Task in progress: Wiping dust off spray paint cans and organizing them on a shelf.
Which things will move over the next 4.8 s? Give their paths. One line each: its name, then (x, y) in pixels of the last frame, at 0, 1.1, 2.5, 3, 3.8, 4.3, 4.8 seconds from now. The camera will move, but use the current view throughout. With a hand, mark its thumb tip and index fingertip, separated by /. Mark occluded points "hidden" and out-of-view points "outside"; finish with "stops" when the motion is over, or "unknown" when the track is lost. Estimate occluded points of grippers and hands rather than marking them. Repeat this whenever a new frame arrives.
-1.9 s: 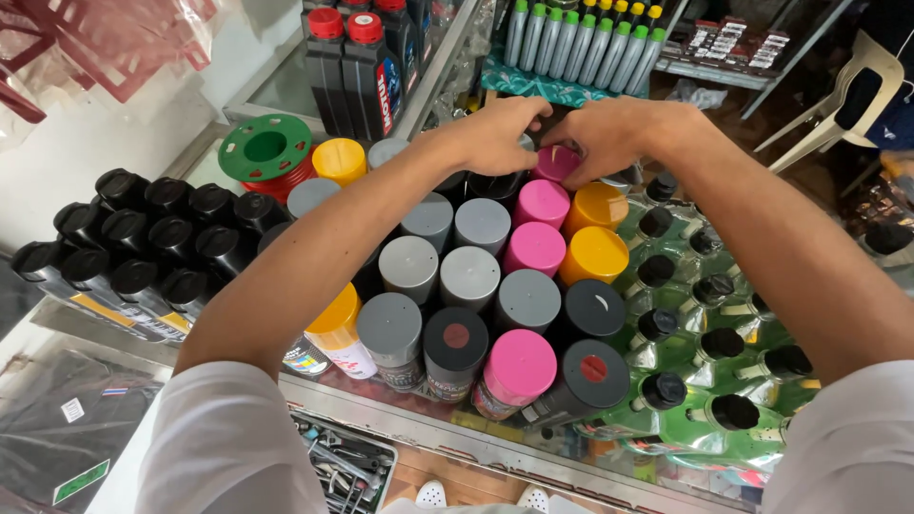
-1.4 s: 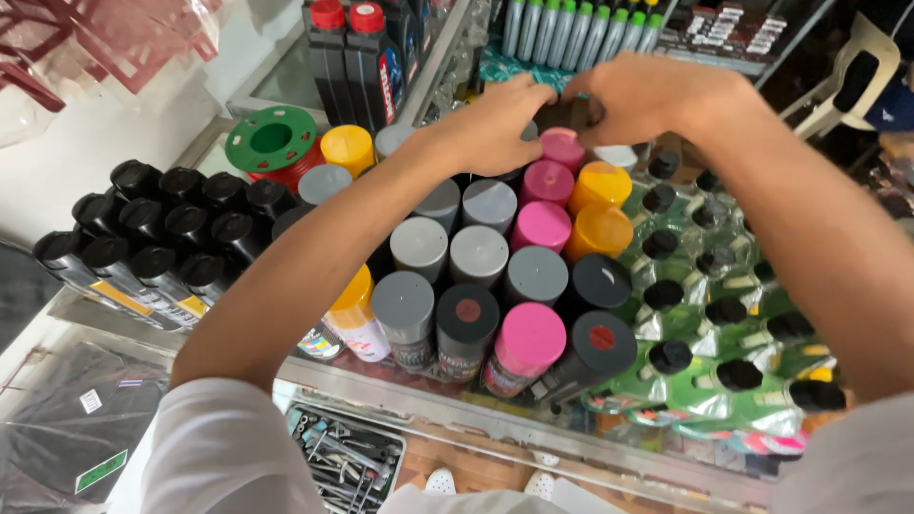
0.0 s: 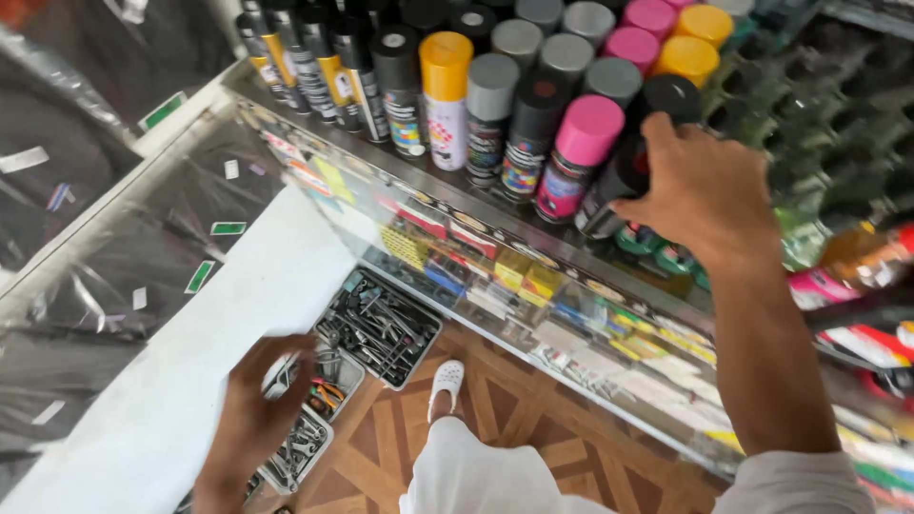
black spray can with red-dot cap: (614, 186) (561, 309) (566, 316) (553, 306) (580, 331) (577, 334) (588, 340)
dark wiping cloth: hidden (569, 331) (551, 390) (542, 396) (635, 300) (635, 303) hidden
left hand: (312, 371)/(317, 342) (526, 320)/(558, 304) (545, 336)/(571, 317) (545, 326)/(553, 289) (559, 349)/(568, 313) (561, 343)/(573, 307) (566, 350)/(583, 316)
right hand: (626, 204)/(666, 144) (532, 357)/(588, 312) (537, 408)/(594, 343) (516, 413)/(572, 355) (547, 367)/(629, 300) (574, 348)/(640, 292) (589, 359)/(650, 306)

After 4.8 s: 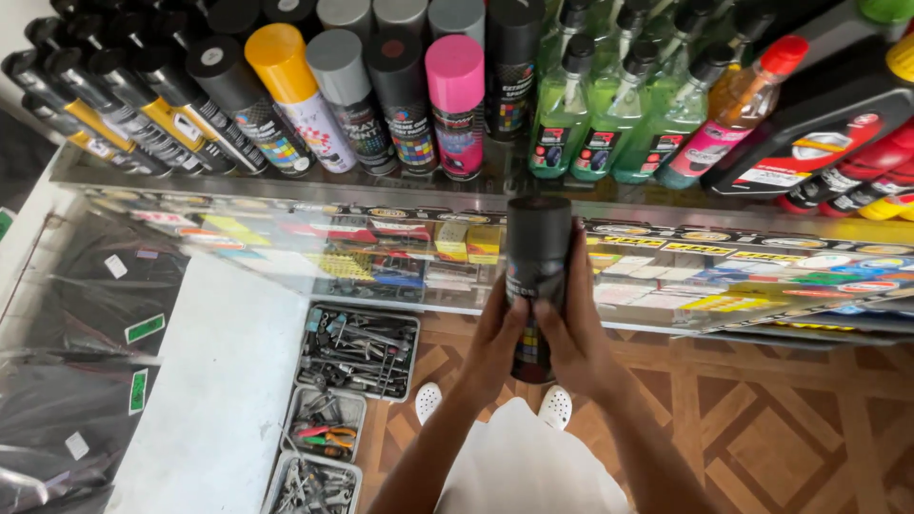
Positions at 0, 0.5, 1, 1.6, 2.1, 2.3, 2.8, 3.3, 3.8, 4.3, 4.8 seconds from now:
black spray can with red-dot cap: (537, 286) (522, 289) (518, 279) (521, 284) (503, 276) (533, 296) (518, 291) (505, 279) (499, 275) (502, 284) (464, 272)
left hand: (521, 304)/(524, 267) (519, 312)/(513, 273) (494, 293)/(500, 255) (526, 305)/(513, 266) (513, 295)/(496, 247) (520, 312)/(506, 254) (507, 304)/(503, 261) (506, 291)/(504, 254) (487, 289)/(471, 253) (508, 293)/(502, 261) (490, 279)/(473, 261)
right hand: (543, 303)/(573, 231) (527, 327)/(557, 259) (530, 357)/(552, 293) (529, 344)/(556, 277) (521, 370)/(542, 293) (550, 295)/(572, 222) (532, 299)/(550, 233) (524, 332)/(536, 265) (515, 310)/(531, 257) (518, 286)/(528, 225) (515, 338)/(515, 290)

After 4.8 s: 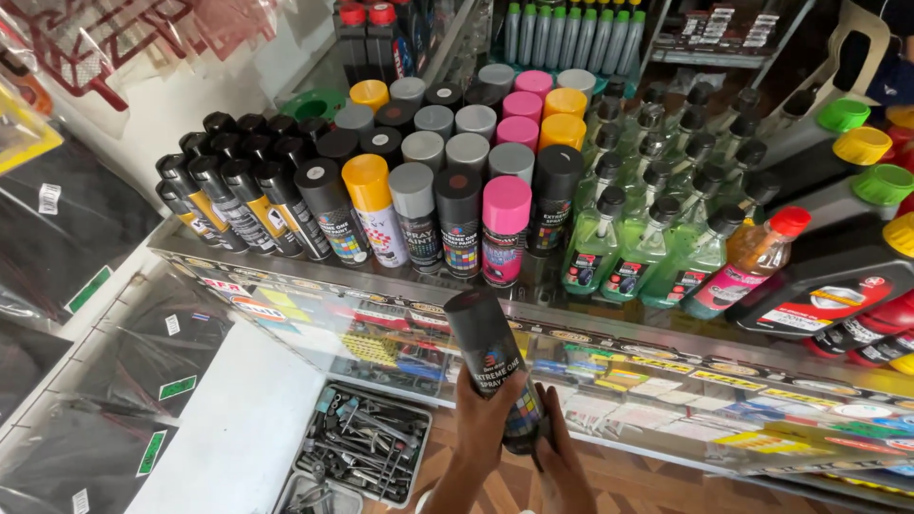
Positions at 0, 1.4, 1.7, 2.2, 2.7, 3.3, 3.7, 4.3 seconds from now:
black spray can with red-dot cap: (494, 368) (537, 403) (527, 410) (525, 431) (516, 437) (507, 350) (497, 304) (542, 263)
dark wiping cloth: (537, 435) (592, 382) (585, 378) (539, 376) (577, 409) (561, 402) (540, 415) hidden
left hand: (519, 379)/(504, 359) (570, 455)/(563, 403) (564, 447)/(554, 387) (559, 472)/(539, 406) (551, 479)/(529, 419) (540, 371)/(520, 329) (532, 326)/(505, 288) (568, 315)/(546, 265)
right hand: (538, 443)/(541, 394) (551, 413)/(578, 310) (555, 412)/(577, 323) (535, 423)/(523, 377) (550, 407)/(564, 369) (559, 433)/(558, 386) (558, 422)/(535, 382) (603, 298)/(562, 204)

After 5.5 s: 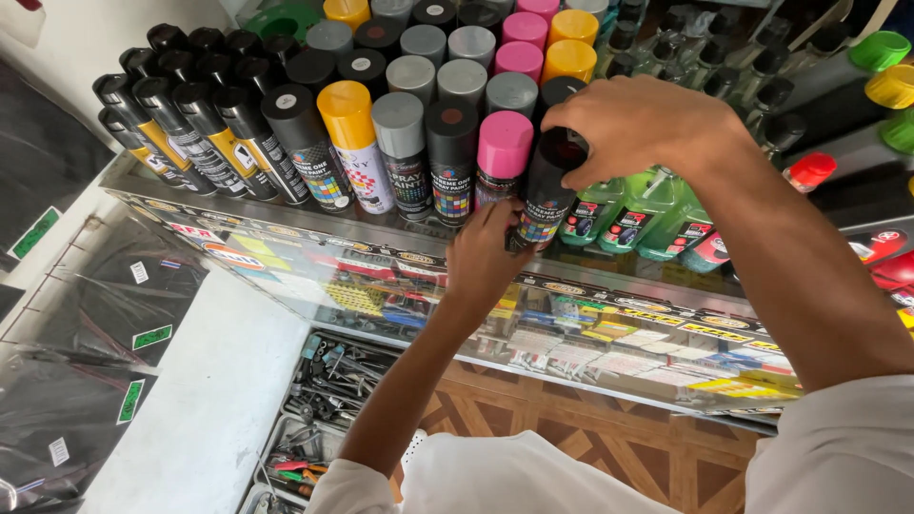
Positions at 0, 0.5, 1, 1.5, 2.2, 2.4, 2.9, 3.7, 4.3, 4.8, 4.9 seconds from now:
black spray can with plain black cap: (558, 94) (558, 94) (558, 94) (562, 94) (595, 24) (598, 58) (496, 271) (536, 336) (558, 343) (565, 328) (577, 338)
dark wiping cloth: hidden hidden hidden hidden outside (789, 70) (502, 345) (545, 381) (584, 348) (594, 349) (618, 298)
left hand: (535, 248)/(518, 208) (539, 242)/(520, 221) (538, 245)/(518, 228) (532, 254)/(518, 238) (579, 154)/(529, 87) (608, 151)/(568, 21) (478, 317)/(490, 289) (509, 350)/(524, 316) (551, 371)/(552, 326) (561, 353)/(562, 307) (566, 354)/(575, 316)
right hand: (580, 183)/(574, 152) (577, 173)/(562, 137) (575, 99)/(570, 50) (556, 113)/(552, 82) outside outside/(646, 10) (486, 377)/(489, 303) (507, 444)/(538, 373) (542, 436)/(582, 341) (549, 448)/(582, 364) (574, 410)/(600, 310)

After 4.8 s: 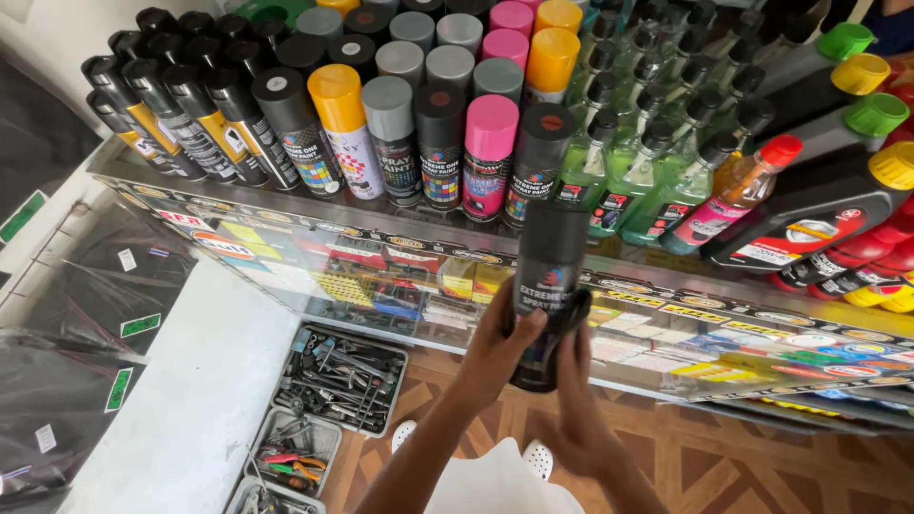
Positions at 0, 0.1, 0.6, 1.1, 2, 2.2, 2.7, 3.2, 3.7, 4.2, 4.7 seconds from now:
black spray can with plain black cap: (546, 294) (557, 301) (541, 300) (511, 308) (530, 309) (521, 307) (502, 304) (495, 303) (505, 305) (502, 305) (484, 290)
dark wiping cloth: (574, 317) (595, 266) (576, 292) (535, 330) (552, 316) (531, 365) (517, 360) (511, 349) (519, 350) (534, 313) (542, 361)
left hand: (542, 318)/(544, 277) (547, 320)/(556, 286) (532, 321)/(535, 278) (519, 330)/(508, 288) (531, 332)/(530, 300) (526, 335)/(524, 302) (504, 329)/(498, 298) (500, 314)/(491, 294) (507, 314)/(500, 284) (521, 310)/(513, 296) (516, 296)/(487, 265)
right hand: (531, 412)/(563, 332) (555, 374)/(578, 277) (533, 399)/(563, 301) (518, 428)/(536, 336) (520, 418)/(545, 325) (520, 455)/(539, 361) (500, 453)/(518, 364) (500, 437)/(512, 344) (508, 433)/(517, 345) (520, 418)/(532, 318) (536, 436)/(529, 348)

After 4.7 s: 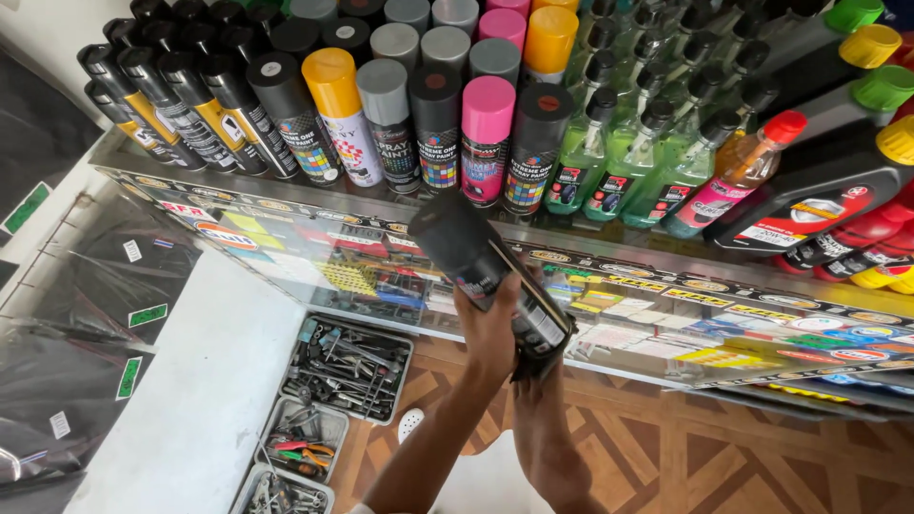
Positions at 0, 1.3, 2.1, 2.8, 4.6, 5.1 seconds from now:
black spray can with plain black cap: (488, 278) (519, 338) (524, 339) (611, 271) (589, 22) outside
dark wiping cloth: (547, 350) (571, 282) (554, 260) (579, 231) hidden hidden
left hand: (521, 284)/(492, 253) (540, 373)/(525, 316) (552, 377)/(540, 330) (606, 329)/(580, 250) (541, 161)/(533, 44) outside
right hand: (539, 423)/(534, 337) (533, 381)/(561, 291) (522, 312)/(535, 247) (625, 290)/(618, 257) (633, 78)/outside unknown

